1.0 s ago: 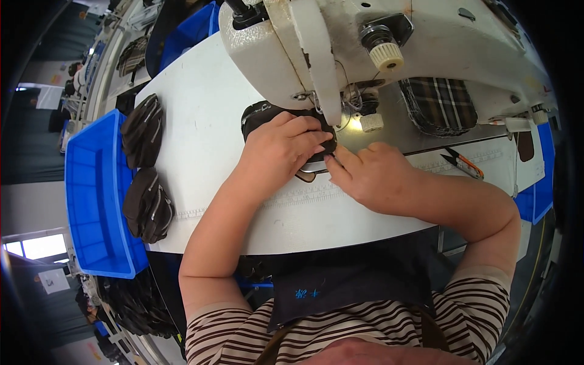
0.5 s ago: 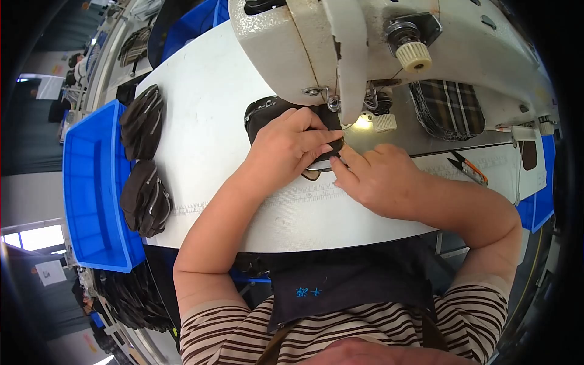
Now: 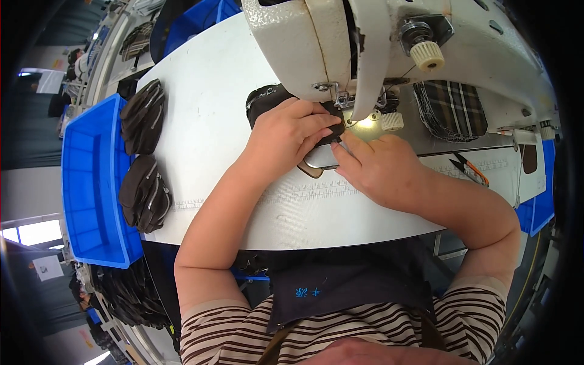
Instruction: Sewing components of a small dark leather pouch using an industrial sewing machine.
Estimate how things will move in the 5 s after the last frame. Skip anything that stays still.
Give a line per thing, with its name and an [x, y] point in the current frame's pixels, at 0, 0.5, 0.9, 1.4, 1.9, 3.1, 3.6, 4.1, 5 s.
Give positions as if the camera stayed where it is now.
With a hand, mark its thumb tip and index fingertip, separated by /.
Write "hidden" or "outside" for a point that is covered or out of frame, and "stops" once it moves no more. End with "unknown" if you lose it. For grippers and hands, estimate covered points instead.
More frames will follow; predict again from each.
dark brown leather pouch: [294, 116] [295, 114] [295, 113] [293, 109] [292, 107] [287, 120] [288, 121] [289, 125] [292, 133]
left hand: [324, 133]/[335, 120] [320, 131]/[336, 120] [315, 134]/[334, 120] [325, 124]/[336, 114] [325, 124]/[328, 117] [325, 141]/[323, 124] [320, 132]/[317, 129] [322, 134]/[322, 128] [324, 129]/[331, 116]
right hand: [351, 168]/[344, 148] [347, 175]/[345, 159] [343, 173]/[343, 158] [352, 165]/[344, 151] [344, 169]/[340, 151] [357, 151]/[351, 138] [352, 160]/[346, 148] [353, 168]/[342, 152] [361, 149]/[346, 131]

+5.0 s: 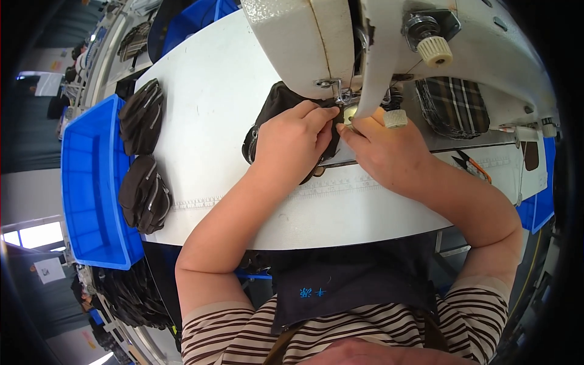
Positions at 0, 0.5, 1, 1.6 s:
left hand: [326, 126]/[333, 113] [332, 127]/[333, 112] [318, 174]/[336, 127] [307, 153]/[331, 129]
right hand: [364, 146]/[349, 128] [365, 143]/[351, 127] [366, 138]/[352, 122] [344, 181]/[330, 158]

